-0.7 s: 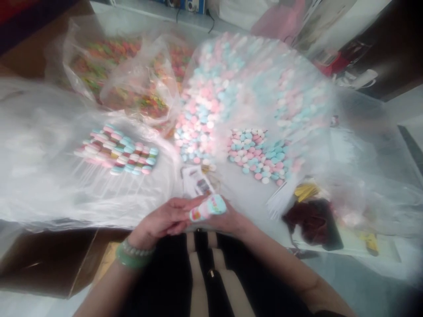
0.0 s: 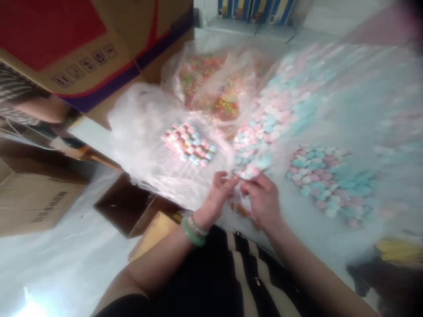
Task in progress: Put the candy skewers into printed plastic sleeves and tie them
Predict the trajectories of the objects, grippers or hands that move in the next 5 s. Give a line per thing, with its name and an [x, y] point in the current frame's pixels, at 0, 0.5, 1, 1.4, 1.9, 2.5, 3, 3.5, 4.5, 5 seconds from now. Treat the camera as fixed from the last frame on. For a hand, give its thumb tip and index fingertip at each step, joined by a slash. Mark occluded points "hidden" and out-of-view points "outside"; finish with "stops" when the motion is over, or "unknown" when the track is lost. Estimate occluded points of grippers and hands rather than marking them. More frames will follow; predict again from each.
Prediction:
candy skewer in printed sleeve: [254, 168] [206, 214] hidden hidden hidden hidden hidden hidden hidden hidden
stack of printed plastic sleeves: [239, 203] [239, 203] [243, 192] [245, 193] [245, 185] stops
printed plastic sleeve: hidden hidden hidden [246, 204] [236, 189] [179, 186] [191, 179] [200, 174] [203, 175] [206, 174]
marshmallow candy skewer: [209, 156] [209, 156] [209, 156] [209, 156] [209, 156] [211, 158] [218, 175] [224, 192] [225, 190] [227, 188]
left hand: [235, 176]/[237, 180] [207, 220]/[212, 212] unknown
right hand: [241, 181]/[241, 187] [210, 215]/[214, 222] [257, 203]/[257, 205] [260, 200]/[258, 204] [240, 196]/[239, 194] [205, 177]/[204, 178] [230, 192]/[229, 195] [244, 212]/[238, 216] [242, 209]/[237, 213] [244, 206]/[239, 211]

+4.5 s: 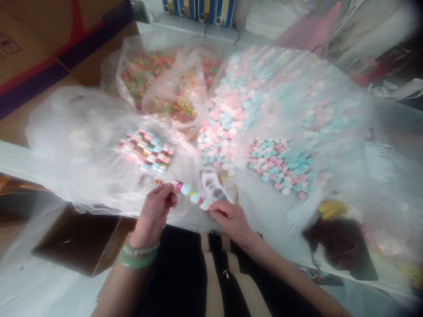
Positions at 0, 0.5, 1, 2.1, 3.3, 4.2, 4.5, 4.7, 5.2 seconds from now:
printed plastic sleeve: [169, 186] [171, 184] [178, 184] [180, 185] [180, 186] [179, 183] [180, 183] [187, 186] [185, 185]
marshmallow candy skewer: [195, 196] [197, 193] [194, 193] [193, 195] [193, 195] [191, 191] [191, 191] [193, 192] [187, 186]
left hand: [175, 184]/[173, 189] [178, 182]/[179, 186] [183, 184]/[186, 188] [185, 187]/[187, 188] [182, 183]/[185, 185] [185, 184]/[186, 185] [179, 177]/[188, 179] [186, 179]/[194, 184] [190, 181]/[197, 187]
right hand: [214, 211]/[209, 217] [215, 208]/[211, 214] [211, 210]/[209, 214] [207, 211]/[205, 215] [207, 212]/[206, 214] [207, 208]/[205, 208] [206, 208]/[204, 210] [208, 209]/[205, 209] [208, 204]/[207, 208]

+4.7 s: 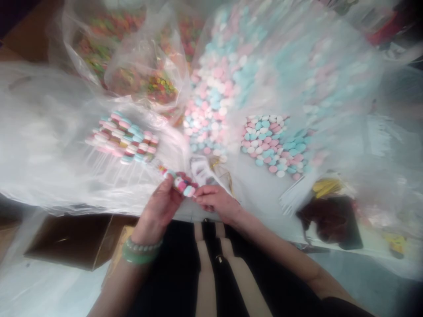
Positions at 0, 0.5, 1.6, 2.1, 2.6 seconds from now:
stack of printed plastic sleeves: [205, 175] [205, 175] [205, 175] [205, 175] [214, 185]
printed plastic sleeve: [172, 178] [171, 177] [186, 174] [219, 174] [200, 170]
marshmallow candy skewer: [179, 184] [173, 178] [186, 174] [219, 174] [200, 170]
left hand: [170, 171]/[181, 175] [177, 172]/[185, 178] [204, 186]/[205, 187] [208, 191]/[205, 197] [197, 184]/[194, 193]
right hand: [197, 201]/[195, 201] [198, 195]/[197, 199] [200, 191]/[197, 195] [208, 183]/[212, 177] [235, 183]/[231, 186]

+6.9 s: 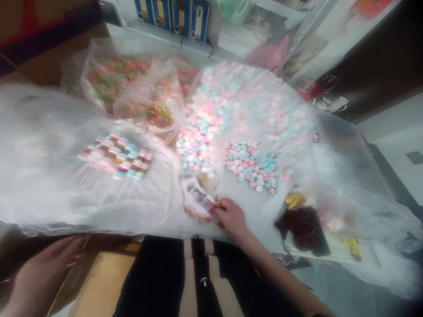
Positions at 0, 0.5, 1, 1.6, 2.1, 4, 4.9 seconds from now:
printed plastic sleeve: hidden [211, 202] [206, 198] [95, 229] [124, 209] [135, 193] [135, 197]
marshmallow candy skewer: hidden hidden hidden [133, 178] [151, 164] [162, 203] [160, 207]
right hand: [218, 208]/[217, 212] [221, 199]/[223, 198] [220, 192]/[219, 197] [120, 200]/[119, 205] [166, 182]/[169, 185] [190, 216]/[188, 223] [187, 225]/[189, 224]

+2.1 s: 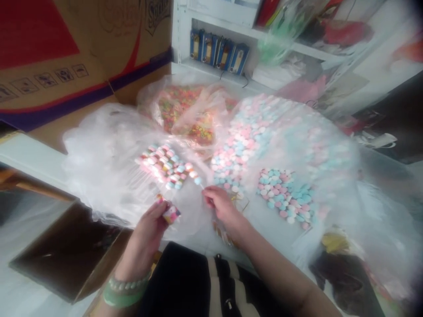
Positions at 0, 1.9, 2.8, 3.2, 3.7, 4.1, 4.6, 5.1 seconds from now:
printed plastic sleeve: [169, 210] [178, 198] [177, 201] [175, 200] [177, 199] [179, 201] [188, 202] [193, 202]
marshmallow candy skewer: [194, 174] [199, 212] [200, 217] [199, 214] [200, 211] [199, 215] [201, 213] [201, 210]
left hand: [167, 203]/[166, 204] [178, 196]/[180, 196] [177, 200]/[178, 200] [172, 200]/[175, 199] [179, 199]/[181, 199] [179, 199]/[180, 197] [191, 200]/[192, 204] [195, 200]/[198, 203]
right hand: [205, 193]/[207, 197] [224, 232]/[221, 238] [223, 240]/[224, 240] [222, 237]/[223, 238] [222, 236]/[222, 238] [224, 237]/[224, 242] [221, 236]/[222, 242] [221, 234]/[221, 243]

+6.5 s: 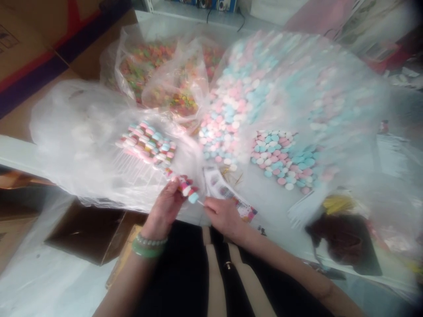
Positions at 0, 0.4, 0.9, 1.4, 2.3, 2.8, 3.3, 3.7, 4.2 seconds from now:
left hand: [179, 177]/[184, 178] [176, 179]/[178, 173] [175, 175]/[175, 171] [177, 177]/[182, 176] [170, 175]/[173, 176] [175, 177]/[177, 176] [176, 177]/[177, 177] [176, 174]/[179, 175] [178, 174]/[183, 176]
right hand: [207, 207]/[209, 217] [204, 203]/[201, 208] [200, 208]/[200, 211] [207, 203]/[206, 206] [203, 205]/[204, 206] [204, 204]/[205, 207] [204, 205]/[204, 209] [205, 205]/[205, 203] [205, 204]/[205, 204]

